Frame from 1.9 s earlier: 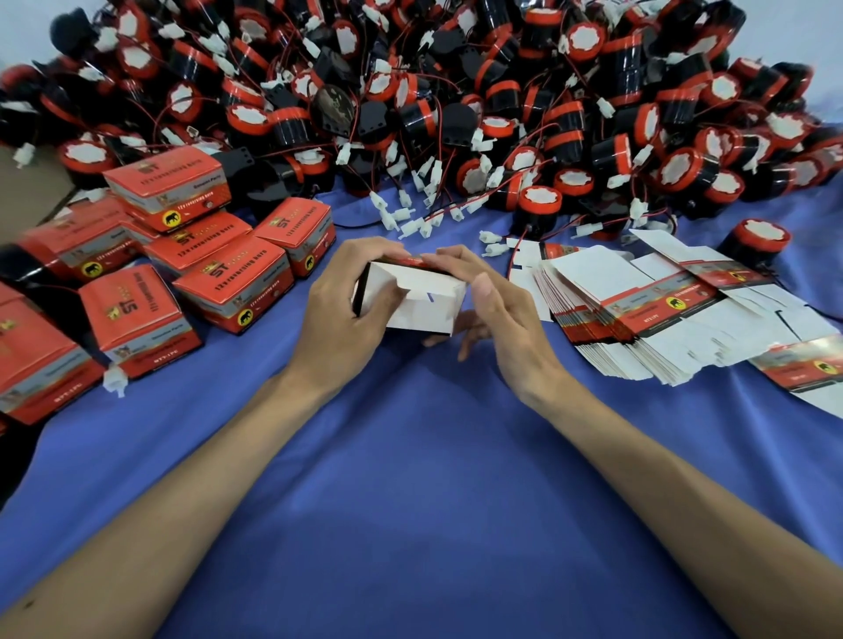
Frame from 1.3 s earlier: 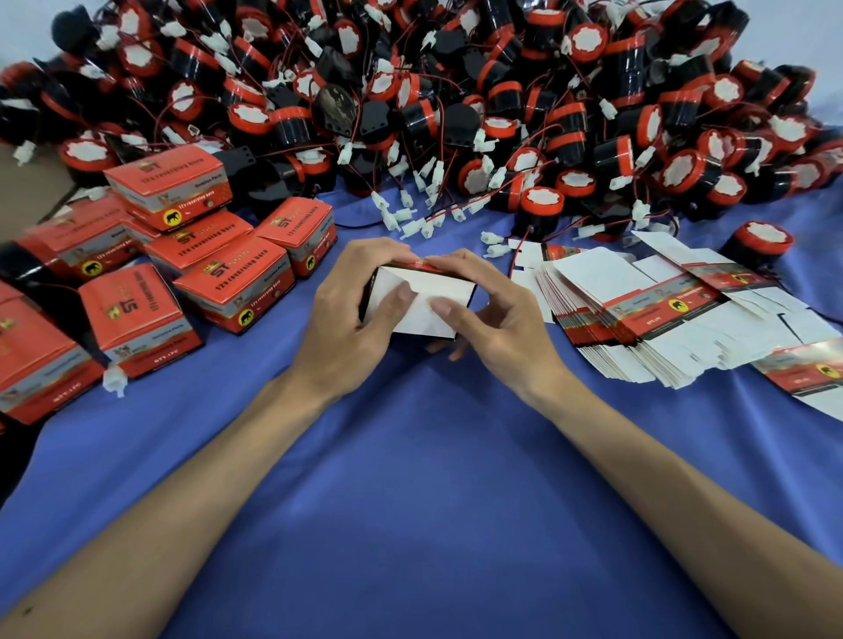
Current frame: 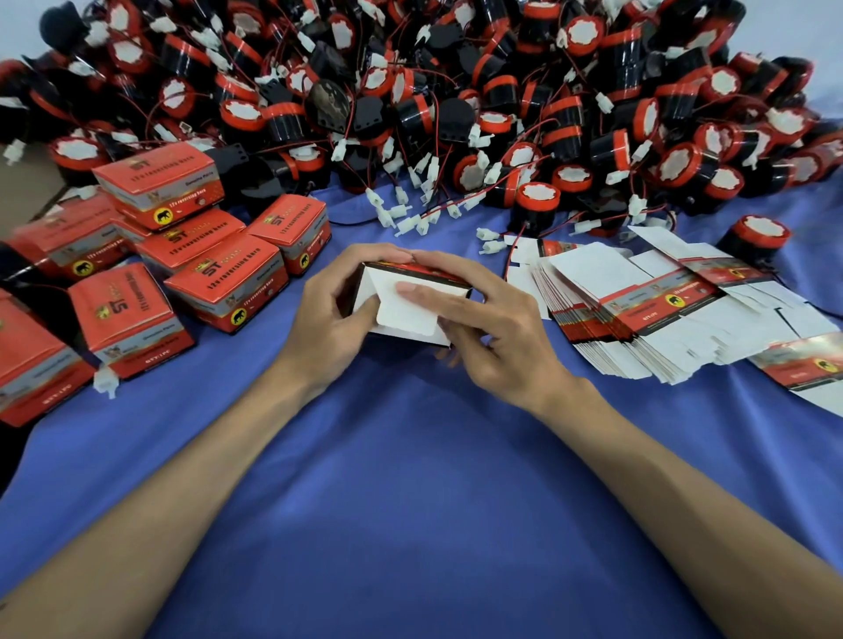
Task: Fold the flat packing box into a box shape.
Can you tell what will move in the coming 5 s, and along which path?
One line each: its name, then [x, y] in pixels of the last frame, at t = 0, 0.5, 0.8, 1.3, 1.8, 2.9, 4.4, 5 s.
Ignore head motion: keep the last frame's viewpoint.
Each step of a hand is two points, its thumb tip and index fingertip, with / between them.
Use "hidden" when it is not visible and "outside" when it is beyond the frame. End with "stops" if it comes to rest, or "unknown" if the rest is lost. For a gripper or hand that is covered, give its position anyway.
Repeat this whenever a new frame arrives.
red cardboard packing box: [411, 300] [415, 293] [414, 295] [417, 299] [387, 291] [400, 277] [407, 276] [417, 274]
left hand: [395, 289]/[409, 249] [418, 290]/[408, 245] [418, 286]/[406, 248] [402, 302]/[411, 262] [374, 281]/[343, 246] [383, 296]/[347, 220] [420, 346]/[403, 267] [405, 340]/[395, 288]
right hand: [444, 299]/[403, 272] [426, 301]/[449, 225] [428, 296]/[432, 253] [436, 291]/[435, 255] [412, 295]/[419, 248] [405, 321]/[422, 256] [424, 331]/[423, 302] [417, 335]/[455, 305]

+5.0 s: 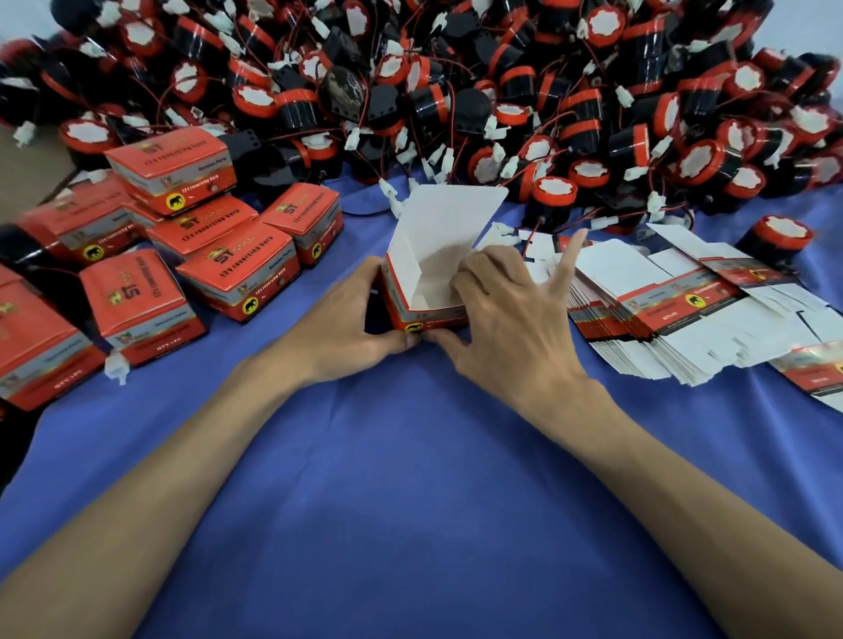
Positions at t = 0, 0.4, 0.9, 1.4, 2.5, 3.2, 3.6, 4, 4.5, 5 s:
red cardboard packing box: [432, 267] [432, 265] [431, 239] [423, 226] [427, 275] [426, 300] [419, 275] [426, 280] [428, 277] [444, 288]
left hand: [417, 334]/[409, 281] [422, 335]/[410, 281] [420, 311]/[398, 247] [417, 307]/[401, 240] [424, 268]/[367, 187] [425, 316]/[423, 251] [402, 299]/[405, 229] [429, 297]/[410, 238] [398, 249]/[413, 249] [426, 258]/[446, 277]
right hand: [430, 329]/[469, 300] [441, 327]/[457, 289] [444, 284]/[496, 198] [438, 296]/[513, 196] [437, 289]/[480, 202] [442, 325]/[456, 223] [437, 297]/[468, 220] [450, 292]/[446, 259] [487, 256]/[465, 326] [457, 285]/[463, 222]

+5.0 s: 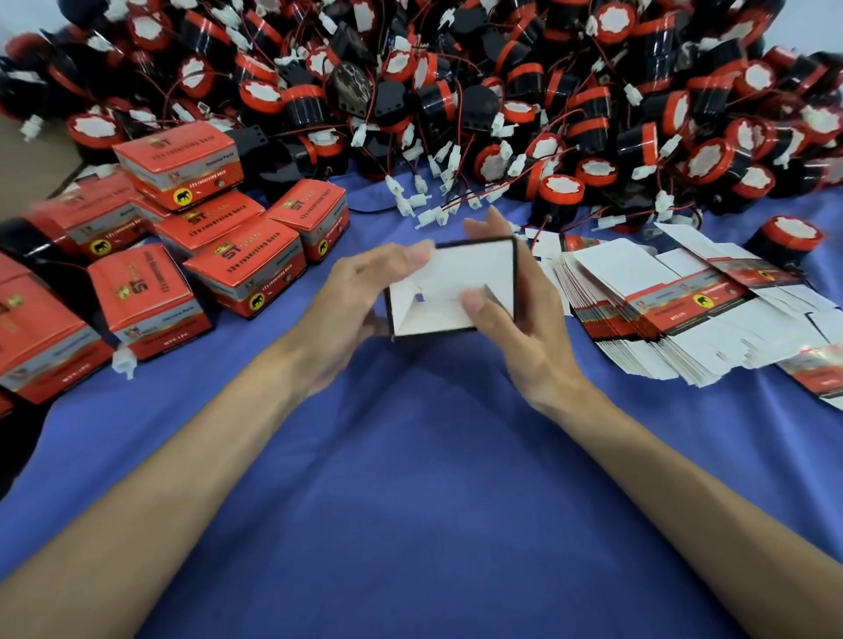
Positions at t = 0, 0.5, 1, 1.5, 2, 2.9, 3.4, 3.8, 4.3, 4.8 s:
red cardboard packing box: [452, 286] [423, 273] [414, 267] [418, 265] [413, 268] [408, 265] [411, 268] [417, 269] [418, 270] [414, 265]
left hand: [434, 256]/[454, 274] [440, 283]/[427, 266] [427, 276]/[425, 247] [420, 271]/[423, 234] [416, 284]/[439, 250] [413, 281]/[427, 247] [412, 305]/[428, 256] [425, 304]/[433, 257] [432, 275]/[431, 238] [434, 285]/[431, 250]
right hand: [466, 283]/[471, 220] [441, 286]/[474, 211] [440, 282]/[437, 238] [454, 286]/[447, 238] [455, 283]/[451, 232] [454, 290]/[455, 244] [422, 299]/[464, 213] [451, 296]/[464, 220] [436, 299]/[484, 205] [427, 304]/[464, 227]

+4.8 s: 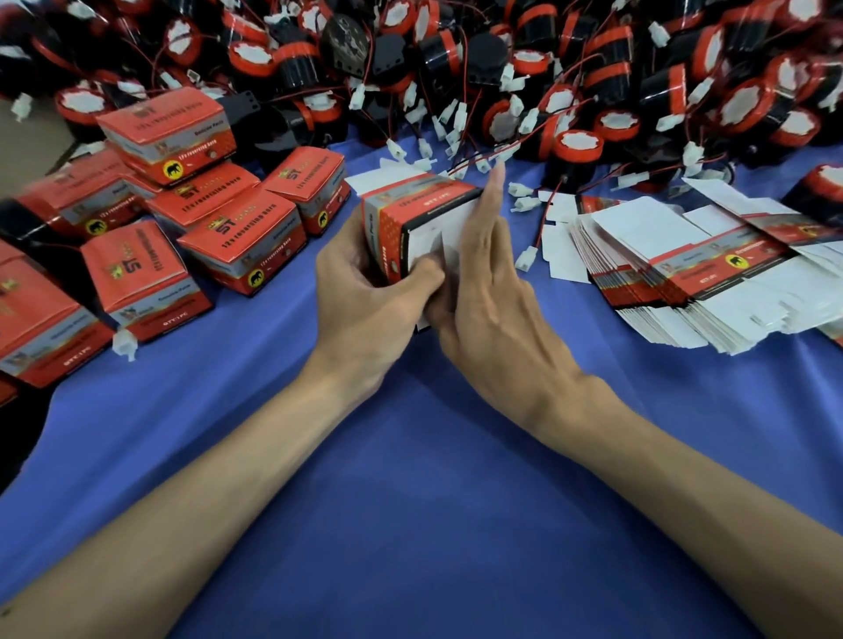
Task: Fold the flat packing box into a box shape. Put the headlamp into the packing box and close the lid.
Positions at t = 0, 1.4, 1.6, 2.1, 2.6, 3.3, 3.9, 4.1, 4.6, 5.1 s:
red cardboard packing box: [416, 231] [403, 214] [414, 203] [416, 225] [419, 219] [413, 190] stops
black and red headlamp: [573, 159] [573, 159] [573, 159] [573, 159] [583, 82] [437, 237] [377, 222] [378, 245] [426, 262] [446, 234]
left hand: [440, 253]/[434, 213] [414, 281]/[440, 286] [424, 272]/[436, 258] [427, 249]/[397, 181] [428, 245]/[379, 150] [422, 264]/[411, 181] [411, 249]/[370, 201] [411, 259]/[393, 212] [436, 234]/[447, 238] [482, 270]/[439, 199]
right hand: [432, 273]/[471, 187] [422, 295]/[478, 173] [434, 258]/[449, 208] [533, 115]/[499, 167] [549, 88]/[608, 49] [413, 296]/[454, 195] [453, 295]/[425, 244] [429, 321]/[462, 294] [479, 230]/[465, 253] [479, 274]/[447, 257]

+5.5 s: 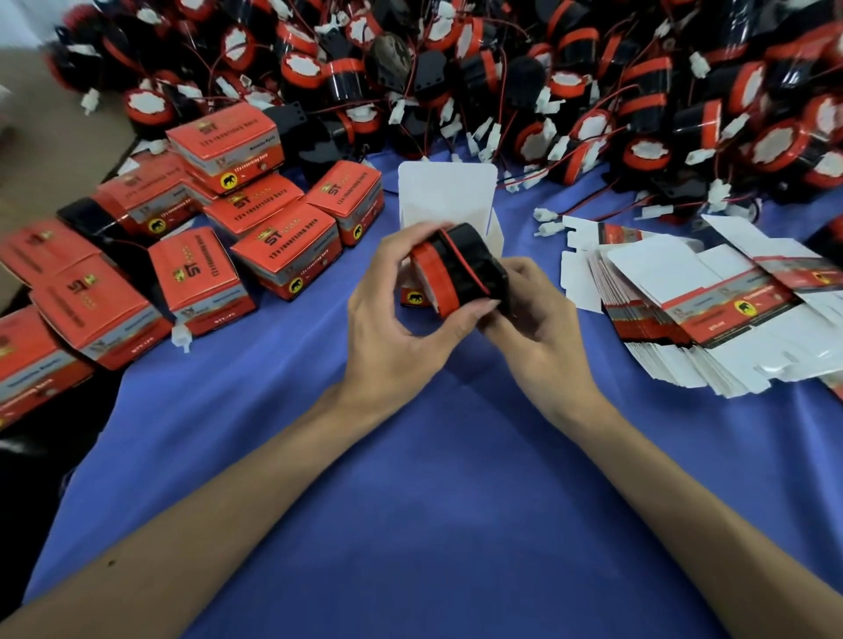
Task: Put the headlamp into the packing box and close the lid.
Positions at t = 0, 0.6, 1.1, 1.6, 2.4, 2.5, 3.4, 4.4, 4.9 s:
red cardboard packing box: [445, 217] [445, 217] [445, 217] [445, 217] [445, 217] [445, 217] [447, 259] [441, 239] [440, 227]
black and red headlamp: [457, 273] [460, 273] [503, 298] [504, 306] [520, 325] [513, 337] [433, 227] [429, 263] hidden
left hand: [486, 291]/[437, 221] [484, 293]/[437, 224] [509, 309]/[453, 217] [486, 297]/[461, 226] [499, 344]/[474, 314] [498, 357]/[462, 324] [442, 268]/[395, 224] [446, 282]/[409, 222] [437, 283]/[415, 218]
right hand: [475, 310]/[458, 264] [461, 314]/[506, 212] [483, 299]/[502, 230] [480, 302]/[497, 231] [471, 319]/[476, 264] [460, 345]/[465, 276] [411, 259]/[394, 206] [433, 249]/[407, 247] [423, 251]/[423, 256]

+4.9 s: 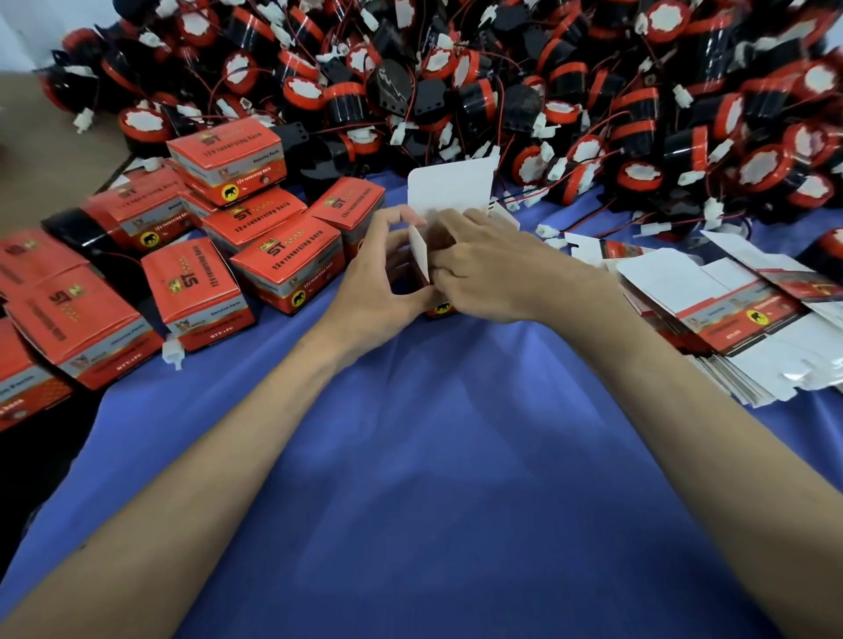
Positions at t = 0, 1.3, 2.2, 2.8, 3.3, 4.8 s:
red cardboard packing box: [452, 237] [454, 255] [456, 281] [455, 285] [455, 279] [261, 177]
flat unfolded packing box: [794, 283] [794, 283] [794, 283] [794, 283] [794, 283] [813, 285]
left hand: [448, 295]/[426, 228] [437, 255]/[448, 244] [437, 238]/[445, 233] [437, 258]/[445, 234] [434, 263]/[443, 232] [316, 231]/[297, 172]
right hand: [432, 263]/[430, 270] [477, 263]/[464, 255] [487, 240]/[473, 240] [468, 258]/[465, 241] [470, 260]/[479, 221] [703, 248]/[731, 228]

